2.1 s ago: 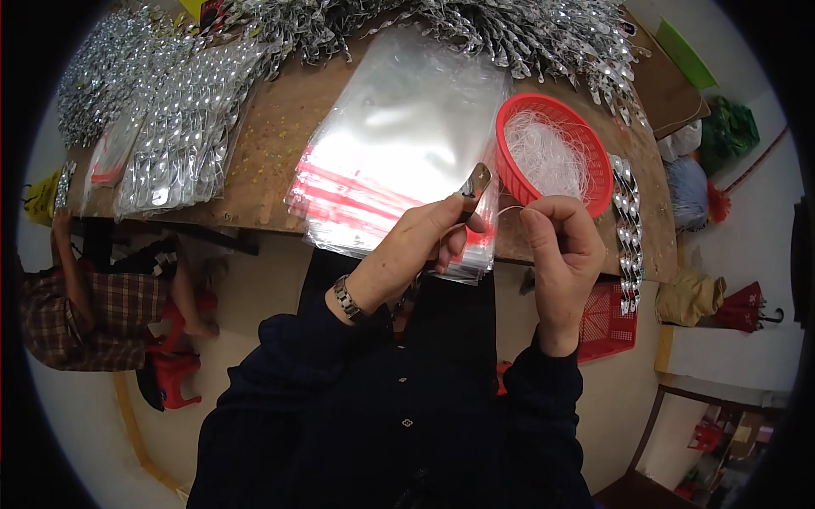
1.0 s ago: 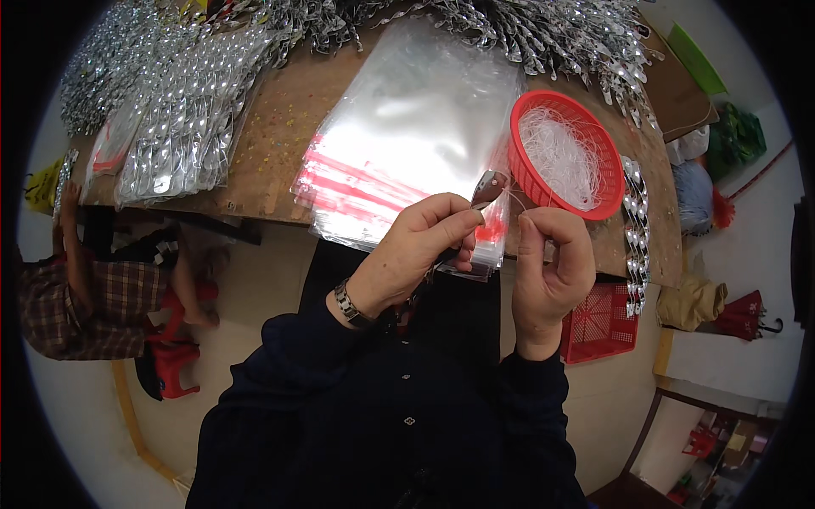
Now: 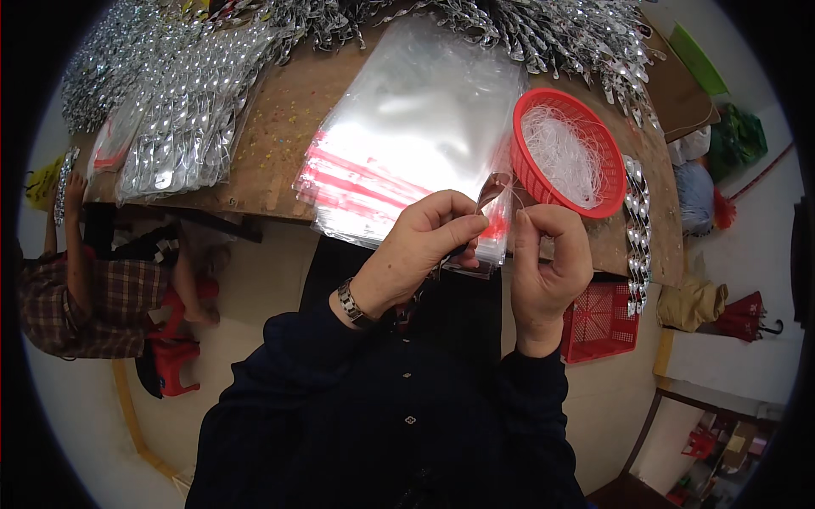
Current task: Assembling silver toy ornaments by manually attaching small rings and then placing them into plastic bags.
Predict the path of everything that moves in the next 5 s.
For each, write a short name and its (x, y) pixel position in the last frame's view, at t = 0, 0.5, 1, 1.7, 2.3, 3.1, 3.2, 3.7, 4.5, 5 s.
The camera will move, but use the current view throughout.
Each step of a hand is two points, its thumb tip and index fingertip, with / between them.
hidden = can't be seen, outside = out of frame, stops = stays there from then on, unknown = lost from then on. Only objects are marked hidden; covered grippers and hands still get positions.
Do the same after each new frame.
silver spiral ornament: (452, 252) (453, 254) (454, 254) (453, 257) (452, 256) (455, 260) (454, 260) (456, 263) (464, 272) (463, 285)
thin white string: (517, 199) (515, 198) (514, 198) (512, 205) (515, 208) (514, 201) (514, 201) (514, 205) (530, 214) (523, 230)
left hand: (475, 220)/(479, 222) (479, 221)/(479, 219) (480, 228)/(482, 222) (480, 228)/(483, 224) (478, 218)/(481, 222) (483, 230)/(486, 226) (483, 230)/(486, 226) (486, 237)/(488, 229) (495, 260)/(492, 250) (490, 244)/(499, 234)

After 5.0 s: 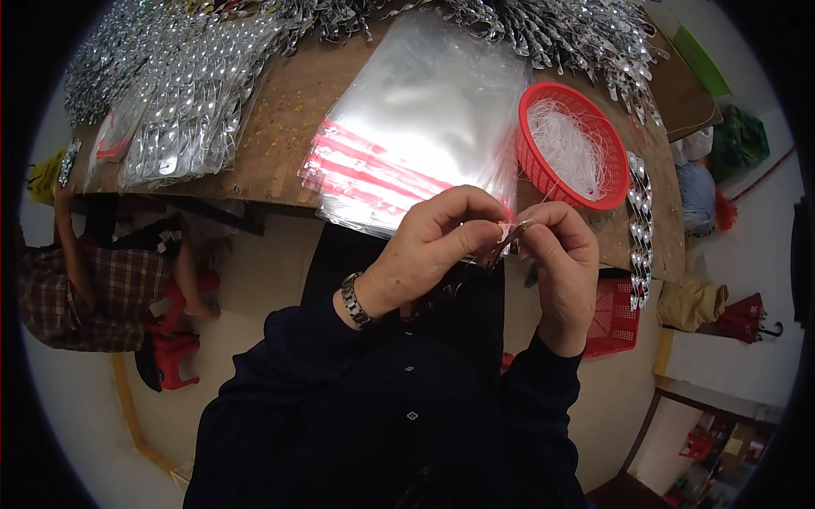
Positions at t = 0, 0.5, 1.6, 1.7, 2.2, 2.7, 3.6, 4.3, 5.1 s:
silver spiral ornament: (469, 272) (470, 275) (631, 181) (638, 138) (441, 109) (429, 125) (421, 118) (418, 111) (418, 111)
thin white string: (528, 219) (520, 224) hidden hidden (477, 180) (455, 205) (462, 200) (464, 191) (468, 195)
left hand: (496, 231)/(505, 222) (496, 228)/(502, 230) (696, 112)/(696, 107) (672, 90)/(676, 87) (461, 174)/(467, 171) (402, 125)/(408, 130) (409, 144)/(417, 149) (440, 175)/(445, 168) (446, 193)/(453, 196)
right hand: (527, 226)/(524, 224) (520, 242)/(516, 240) (775, 179)/(770, 133) (749, 144)/(752, 116) (492, 189)/(492, 174) (515, 238)/(506, 227) (510, 210)/(503, 208) (467, 198)/(461, 178) (467, 203)/(463, 182)

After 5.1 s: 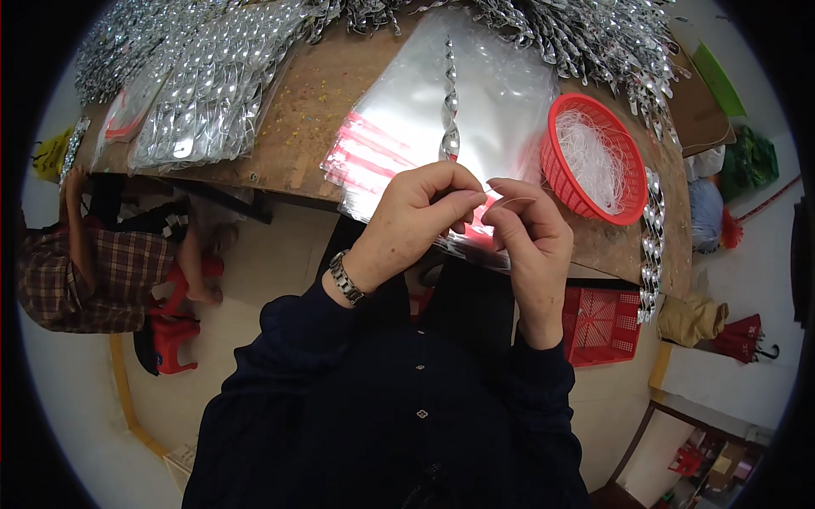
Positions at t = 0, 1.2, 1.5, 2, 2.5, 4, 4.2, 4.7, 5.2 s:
thin white string: (497, 201) (491, 208) (490, 209) (491, 213) (495, 209) (516, 198) (510, 192) (509, 186) (493, 184)
left hand: (476, 197)/(481, 201) (482, 205)/(487, 207) (483, 207)/(487, 209) (482, 213)/(486, 217) (480, 217)/(484, 218) (497, 197)/(507, 203) (492, 186)/(497, 191) (486, 187)/(490, 190) (484, 189)/(487, 190)
right hand: (496, 210)/(493, 188) (479, 224)/(483, 180) (477, 225)/(481, 181) (479, 229)/(481, 186) (506, 218)/(504, 184) (539, 199)/(537, 203) (540, 195)/(535, 199) (527, 200)/(523, 201) (500, 214)/(501, 211)

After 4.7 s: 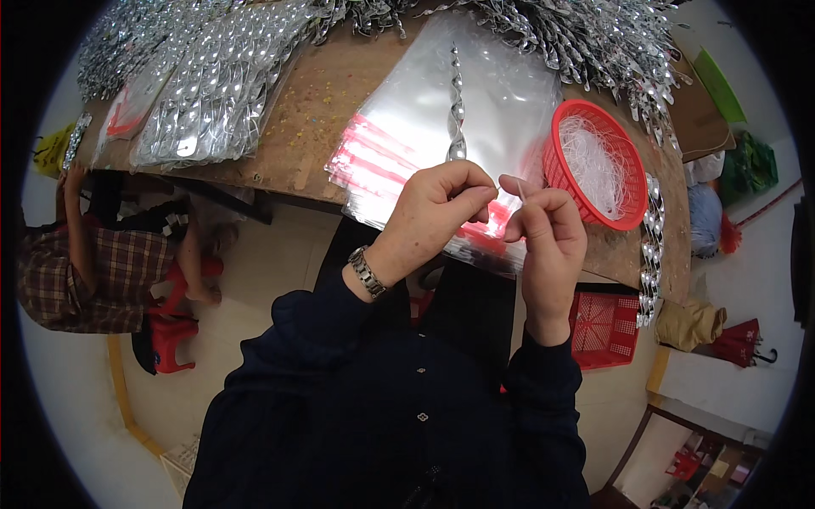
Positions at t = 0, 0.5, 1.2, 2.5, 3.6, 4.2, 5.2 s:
thin white string: (509, 191) (494, 188) (494, 189) (494, 205) stops
left hand: (487, 192)/(491, 194) (485, 193)/(488, 195) (486, 193)/(490, 201) (484, 209)/(490, 215) (485, 205)/(491, 209) stops
right hand: (527, 204)/(524, 206) (501, 218)/(502, 215) (499, 215)/(500, 211) (505, 203)/(503, 200) (505, 208)/(507, 203) (508, 208)/(510, 205) (508, 206)/(504, 201)

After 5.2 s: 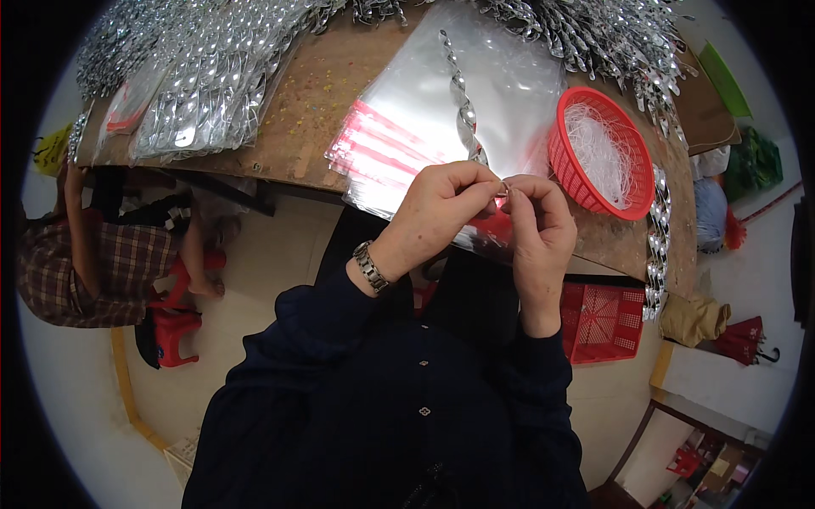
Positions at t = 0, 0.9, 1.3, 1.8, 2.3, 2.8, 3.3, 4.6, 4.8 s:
silver spiral ornament: (465, 108) (465, 108) (465, 108) (465, 108) (465, 108) (455, 115) (457, 131) (658, 202) (662, 196)
thin white string: (504, 187) (520, 188) (526, 204) (531, 191) (524, 198) (484, 216) (472, 302) hidden hidden
left hand: (491, 188)/(498, 190) (481, 184)/(478, 189) (502, 204)/(501, 210) (484, 190)/(484, 192) (477, 192)/(478, 193) (465, 209)/(471, 210) (425, 289)/(429, 288) (479, 212)/(493, 215) (477, 195)/(490, 199)
right hand: (515, 193)/(511, 188) (599, 191)/(596, 190) (563, 188)/(562, 177) (609, 194)/(615, 177) (602, 198)/(606, 186) (519, 194)/(508, 171) (453, 154)/(445, 140) (648, 211)/(655, 211) (660, 206)/(663, 201)

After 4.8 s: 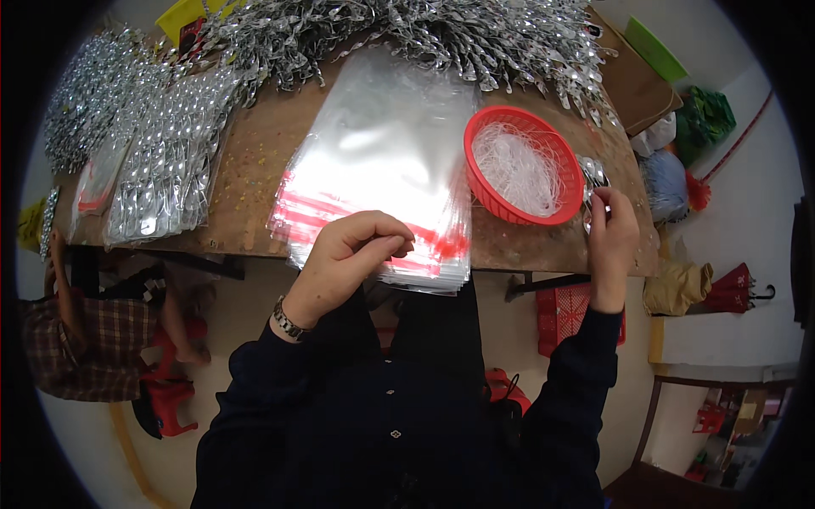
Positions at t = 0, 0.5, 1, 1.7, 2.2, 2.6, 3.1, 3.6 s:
silver spiral ornament: (595, 191) (588, 229) stops
silver spiral ornament: hidden (351, 45) (353, 49) (309, 87) (405, 160) (356, 220) (357, 260) (375, 271)
left hand: (397, 240)/(411, 240) (374, 133)/(374, 122) (334, 85)/(329, 86) (329, 129)/(322, 131) (401, 290)/(395, 278) (324, 192)/(341, 165) (359, 203)/(387, 210) (394, 230)/(412, 238)
right hand: (596, 200)/(599, 195) (431, 245)/(429, 237) (425, 253)/(423, 245) (421, 253)/(418, 242) (410, 227)/(404, 205) (393, 295)/(389, 275) (485, 251)/(481, 240) (518, 151)/(520, 141)

